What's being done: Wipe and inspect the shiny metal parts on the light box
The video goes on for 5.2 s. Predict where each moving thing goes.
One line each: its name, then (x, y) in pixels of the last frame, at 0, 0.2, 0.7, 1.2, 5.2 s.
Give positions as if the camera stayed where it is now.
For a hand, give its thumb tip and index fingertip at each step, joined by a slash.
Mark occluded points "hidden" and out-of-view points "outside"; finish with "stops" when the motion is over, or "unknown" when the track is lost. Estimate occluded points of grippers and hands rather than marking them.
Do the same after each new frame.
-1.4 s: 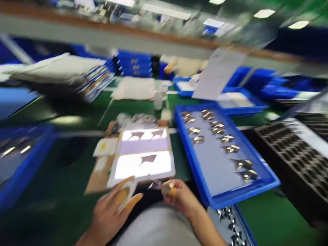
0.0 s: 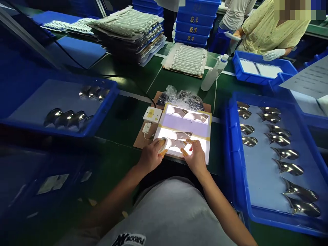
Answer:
white wiping cloth: (162, 145) (162, 143) (160, 139) hidden outside
blue tray of metal parts: (277, 159) (277, 159) (277, 159) (277, 159) (129, 177)
shiny curved metal part: (178, 145) (175, 144) (171, 140) (178, 149) hidden
left hand: (157, 152)/(164, 145) (162, 151)/(166, 144) (162, 144)/(165, 138) (169, 134)/(172, 129) outside
right hand: (183, 148)/(186, 141) (183, 145)/(186, 139) (185, 143)/(183, 134) (185, 148)/(187, 139) unknown

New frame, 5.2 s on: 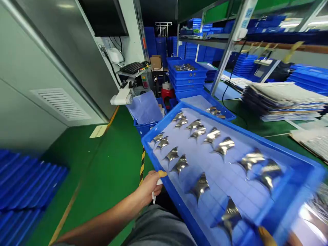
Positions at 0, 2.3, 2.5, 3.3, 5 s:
white wiping cloth: (156, 190) hidden hidden outside outside

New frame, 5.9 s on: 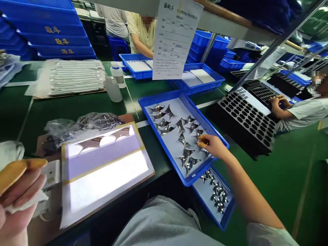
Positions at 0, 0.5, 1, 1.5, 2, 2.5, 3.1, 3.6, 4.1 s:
white wiping cloth: hidden hidden (35, 208) (113, 183) (96, 177) (65, 201) (89, 204) (92, 194) (55, 220)
shiny curved metal part: hidden (182, 139) (182, 137) (125, 171) (107, 176) (99, 180) stops
shiny curved metal part: hidden hidden hidden (186, 159) (186, 159) (186, 159) (103, 198) (107, 187) (101, 194)
right hand: (197, 143)/(196, 140) (182, 139)/(184, 135) (183, 139)/(181, 140) (135, 175)/(135, 178) (182, 149)/(185, 146) (188, 151)/(190, 152) (109, 199)/(114, 185) (116, 188)/(125, 176) (109, 179)/(119, 170)

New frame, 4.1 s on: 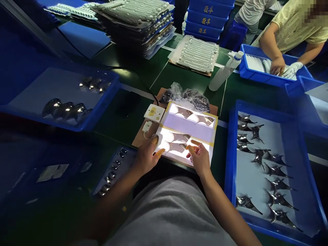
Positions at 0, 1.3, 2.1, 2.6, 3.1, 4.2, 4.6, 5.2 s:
white wiping cloth: (156, 140) (168, 133) (159, 139) (163, 138) (171, 142) (209, 169) (176, 137) (180, 145)
shiny curved metal part: (179, 137) (177, 139) (180, 138) (269, 164) (244, 160) stops
shiny curved metal part: (177, 148) (179, 152) (177, 151) (270, 180) (245, 172) stops
shiny curved metal part: (247, 203) (247, 203) (247, 203) (247, 203) (247, 203) (213, 175) (184, 135) (187, 140)
shiny curved metal part: (259, 156) (259, 156) (259, 156) (259, 156) (259, 156) (259, 156) (261, 154) (262, 165)
left hand: (162, 148)/(161, 137) (168, 143)/(173, 133) (161, 144)/(161, 134) (171, 141)/(167, 132) (178, 145)/(176, 133) (224, 189)/(215, 171) (181, 141)/(179, 134) (189, 152)/(185, 144)
right hand: (188, 144)/(190, 142) (187, 151)/(188, 157) (182, 140)/(183, 142) (281, 174)/(272, 173) (260, 171)/(257, 169) (241, 188)/(238, 180) (265, 163)/(263, 159) (260, 171)/(258, 168)

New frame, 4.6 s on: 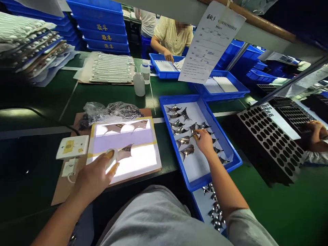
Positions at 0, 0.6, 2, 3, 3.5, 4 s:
white wiping cloth: (111, 161) (109, 169) (116, 156) (105, 174) (99, 175) (116, 165)
shiny curved metal part: (123, 152) (121, 158) (125, 156) (123, 152) (189, 145) (194, 172)
shiny curved metal part: (194, 131) (192, 140) (124, 176) (124, 168) (116, 166) (130, 161)
left hand: (117, 162)/(116, 156) (120, 170)/(118, 163) (115, 166)/(119, 156) (114, 178)/(112, 166) (106, 177)/(106, 167) (119, 170)/(121, 160)
right hand: (196, 137)/(195, 133) (189, 146)/(188, 143) (124, 172)/(133, 160) (132, 150)/(138, 145) (197, 144)/(199, 136) (205, 162)/(208, 157)

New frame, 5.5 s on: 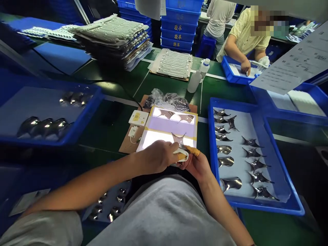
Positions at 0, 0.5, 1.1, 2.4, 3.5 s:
white wiping cloth: (180, 154) (178, 153) (178, 155) (183, 156) (144, 161)
shiny curved metal part: (179, 139) (178, 141) (174, 142) (177, 140) (151, 140)
shiny curved metal part: (184, 150) (185, 153) (184, 154) (188, 151) (178, 140)
left hand: (171, 156)/(177, 158) (167, 154)/(172, 156) (169, 157)/(174, 157) (174, 158)/(178, 159) (154, 145)/(148, 151)
right hand: (189, 146)/(185, 156) (189, 145)/(191, 163) (187, 145)/(191, 165) (189, 145)/(190, 159) (178, 145)/(178, 138)

